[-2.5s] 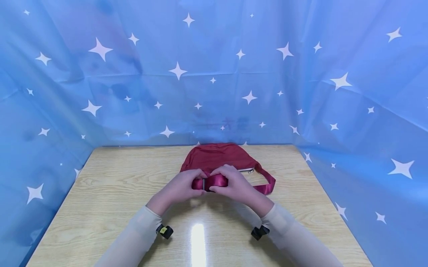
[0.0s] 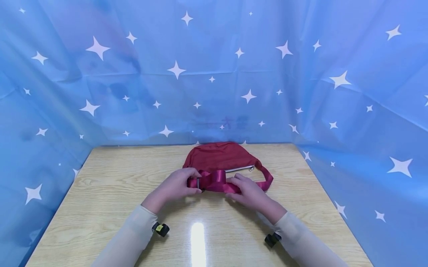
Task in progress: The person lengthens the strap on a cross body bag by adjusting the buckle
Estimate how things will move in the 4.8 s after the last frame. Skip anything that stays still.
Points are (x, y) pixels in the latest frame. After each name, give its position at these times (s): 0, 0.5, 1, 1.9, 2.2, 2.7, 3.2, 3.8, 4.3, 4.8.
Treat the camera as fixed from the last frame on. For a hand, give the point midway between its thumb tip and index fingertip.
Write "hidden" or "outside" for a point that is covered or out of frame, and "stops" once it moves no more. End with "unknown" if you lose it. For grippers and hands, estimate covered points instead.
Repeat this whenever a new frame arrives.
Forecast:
right hand: (230, 190) (235, 188) (243, 189) (222, 189) (220, 188) (225, 189) (233, 189) (241, 189) (228, 193) (216, 187)

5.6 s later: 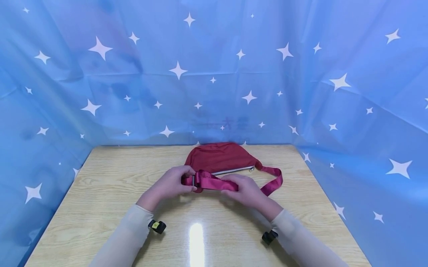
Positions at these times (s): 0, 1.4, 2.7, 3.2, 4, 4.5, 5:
right hand: (226, 186) (228, 189) (207, 183) (210, 182) (210, 183) (208, 182) (212, 182)

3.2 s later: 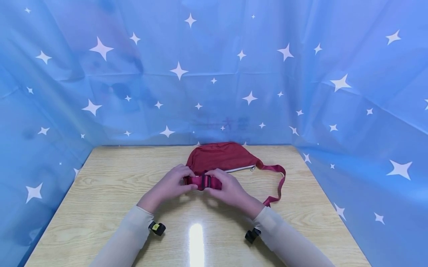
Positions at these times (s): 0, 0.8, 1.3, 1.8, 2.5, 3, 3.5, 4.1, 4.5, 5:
left hand: (201, 184) (202, 182) (203, 181) (198, 183) (202, 183) (206, 182) (200, 182) (205, 183) (210, 184) (210, 186)

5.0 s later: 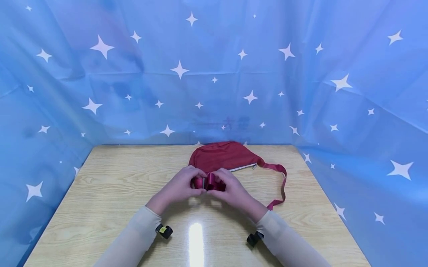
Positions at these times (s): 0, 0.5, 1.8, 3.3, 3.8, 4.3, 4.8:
right hand: (213, 185) (211, 184) (210, 186) (228, 179) (235, 195) (233, 201) (234, 201)

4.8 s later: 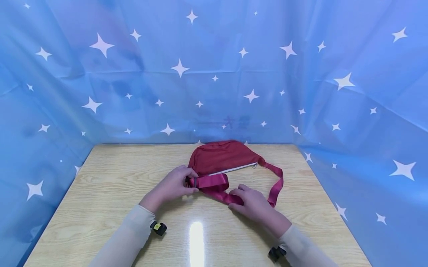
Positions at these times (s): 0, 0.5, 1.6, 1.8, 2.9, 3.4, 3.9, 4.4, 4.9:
right hand: (235, 201) (250, 195) (225, 192) (223, 193) (226, 194) (246, 190) (223, 189) (215, 190) (218, 189)

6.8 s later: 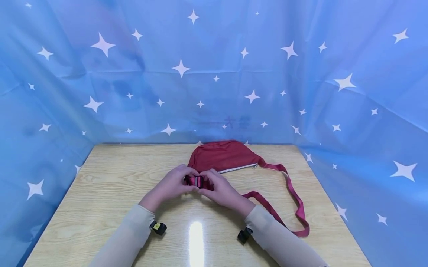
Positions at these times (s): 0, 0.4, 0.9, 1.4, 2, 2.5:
left hand: (203, 183) (203, 182) (199, 184) (198, 181) (190, 177) (186, 180)
right hand: (203, 184) (204, 184) (205, 186) (207, 182) (218, 179) (218, 182)

